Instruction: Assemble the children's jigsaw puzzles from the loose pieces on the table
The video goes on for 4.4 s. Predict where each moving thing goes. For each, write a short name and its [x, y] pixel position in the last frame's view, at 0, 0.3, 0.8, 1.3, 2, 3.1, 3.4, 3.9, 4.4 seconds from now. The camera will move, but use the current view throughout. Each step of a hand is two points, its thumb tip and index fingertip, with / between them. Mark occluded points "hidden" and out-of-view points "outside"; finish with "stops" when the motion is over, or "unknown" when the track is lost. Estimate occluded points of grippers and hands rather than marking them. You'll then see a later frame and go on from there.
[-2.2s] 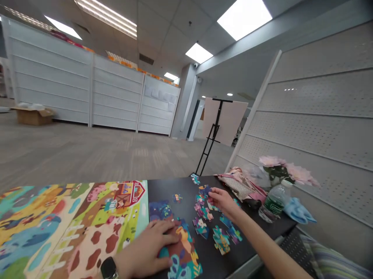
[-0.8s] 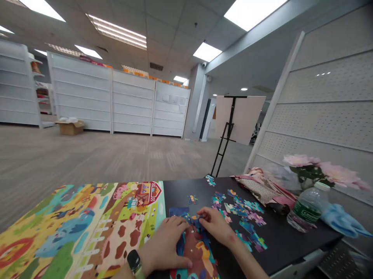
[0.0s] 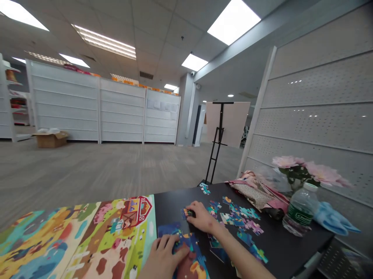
blue puzzle piece with orange and pink patch: [188, 212] [192, 214] [203, 217] stops
blue puzzle piece with yellow glow: [227, 200] [227, 200] [227, 200] [227, 200] [226, 199] [184, 228] [184, 230] [184, 225] [184, 225]
light turquoise leaf puzzle piece: [205, 188] [205, 188] [205, 188] [205, 188] [205, 188] [205, 188] [205, 188] [201, 186] [192, 200]
left hand: [184, 271]/[190, 250] outside/[189, 251] outside/[188, 250] outside/[190, 253] [187, 276]/[188, 251] outside/[190, 251] outside/[189, 251] [183, 259]/[190, 251] [184, 260]/[187, 251]
right hand: [187, 215]/[186, 208] [190, 217]/[189, 211] [233, 257]/[225, 241] [249, 218]/[244, 215] [223, 191]/[224, 188] [186, 221]/[187, 218] [186, 225]/[185, 219] [198, 191]/[198, 187] [193, 195]/[193, 192]

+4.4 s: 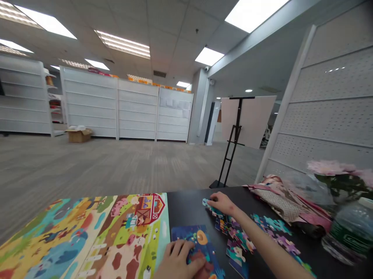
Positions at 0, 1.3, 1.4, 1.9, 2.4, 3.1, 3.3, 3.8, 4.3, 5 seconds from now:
light turquoise leaf puzzle piece: [207, 204] outside outside stops
teal puzzle piece with white tab: hidden [219, 218] [219, 218] [217, 210] [246, 278] outside outside outside outside outside
left hand: [199, 272]/[203, 261] outside/[201, 259] outside/[201, 260] outside/[201, 258] outside/[194, 252] outside/[196, 262] outside/[196, 261] outside/[196, 261] outside/[196, 262] outside/[196, 262]
right hand: [208, 199]/[208, 195] outside [210, 278]/outside [214, 204]/[214, 199] [245, 266]/[242, 262] [237, 274]/[233, 269] [240, 275]/[235, 267] outside/[236, 258] [232, 275]/[223, 278] outside

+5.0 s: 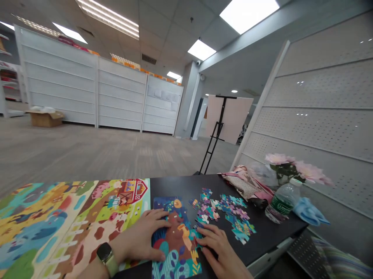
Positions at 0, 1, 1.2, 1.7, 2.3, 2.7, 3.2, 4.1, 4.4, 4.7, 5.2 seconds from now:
purple, white and teal puzzle piece: hidden [209, 209] [209, 209] [219, 216] [213, 245] [212, 247] [216, 248] stops
turquoise puzzle piece: hidden hidden hidden hidden [243, 234] [243, 234] [243, 234] [243, 234] [243, 234] [235, 241] [231, 243]
left hand: [166, 264]/[172, 226] outside/[207, 250] outside/[207, 249] [200, 278]/[201, 246] [195, 268]/[200, 240] [195, 268]/[200, 238] [193, 261]/[199, 236] stops
right hand: [205, 248]/[197, 241] [209, 227]/[208, 216] [214, 221]/[211, 215] [220, 222]/[218, 213] [222, 241]/[214, 238] [217, 255]/[210, 244] [221, 263]/[214, 249] [226, 267]/[214, 235] [234, 254]/[224, 236] [245, 256]/[237, 243] [240, 253]/[231, 232]

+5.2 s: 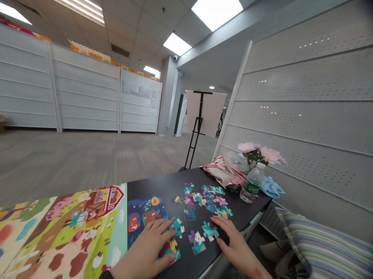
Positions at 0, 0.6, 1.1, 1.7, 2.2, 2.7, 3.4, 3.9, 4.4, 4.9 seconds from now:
turquoise puzzle piece: [210, 231] [210, 229] [208, 225] [207, 234] [206, 233] [205, 235] [205, 235] [193, 223] [188, 218] [184, 224]
left hand: [173, 260]/[179, 233] [179, 273]/[190, 245] [198, 259]/[198, 254] [199, 277]/[199, 254] [197, 278]/[199, 253] [196, 278]/[200, 256] [196, 278]/[201, 256] [200, 255]/[200, 254] [179, 247]/[179, 237] [179, 247]/[185, 227]
right hand: [219, 238]/[211, 220] [217, 236]/[210, 221] [213, 233]/[204, 215] [209, 224]/[207, 223] [207, 226]/[205, 223] [206, 228]/[206, 227] [208, 230]/[206, 225] [195, 221]/[194, 215] [187, 212]/[183, 210] [188, 222]/[182, 219]

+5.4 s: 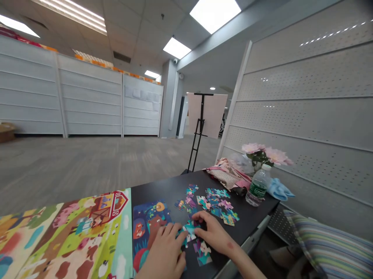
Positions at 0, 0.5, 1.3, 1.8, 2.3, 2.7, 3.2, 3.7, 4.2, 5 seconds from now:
turquoise puzzle piece: [191, 229] [197, 227] [203, 233] [202, 231] [199, 223] [203, 221] [202, 220] [206, 222] [210, 223] [210, 223]
teal and pink puzzle piece: hidden hidden [203, 202] [203, 202] [203, 202] [203, 202] [203, 202] [203, 202] [204, 203] [191, 204]
left hand: [185, 255]/[190, 236] [194, 273]/[201, 256] outside/[205, 255] [206, 271]/[210, 259] [203, 264]/[210, 259] [201, 267]/[206, 261] [168, 234]/[173, 222] [168, 235]/[172, 223] [169, 235]/[173, 222] [171, 227]/[173, 215]
right hand: [197, 232]/[192, 221] [199, 227]/[197, 219] [205, 227]/[203, 222] [202, 223]/[202, 223] [200, 216]/[202, 216] [206, 215]/[207, 215] [207, 214]/[207, 213] [212, 225]/[206, 216] [212, 209]/[206, 199] [192, 200]/[192, 198]

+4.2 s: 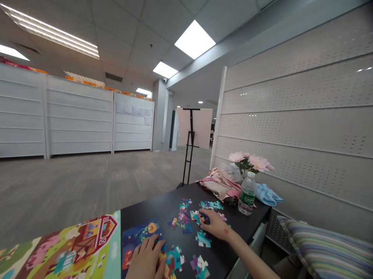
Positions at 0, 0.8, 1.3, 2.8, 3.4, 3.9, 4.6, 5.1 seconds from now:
teal and pink puzzle piece: [197, 217] [183, 220] [167, 240] [166, 236] [165, 236] [205, 223] hidden hidden
left hand: [162, 259]/[166, 244] [163, 248]/[165, 234] [159, 236]/[161, 239] [164, 247]/[160, 229] [164, 248]/[161, 229] [163, 269]/[172, 237] [165, 267]/[172, 257] [157, 254]/[157, 234]
right hand: [205, 223]/[199, 212] [184, 215]/[184, 214] [173, 236]/[174, 235] [170, 246]/[168, 231] [169, 246]/[168, 229] [206, 220]/[205, 220] [191, 231]/[189, 225] [189, 225]/[183, 220]

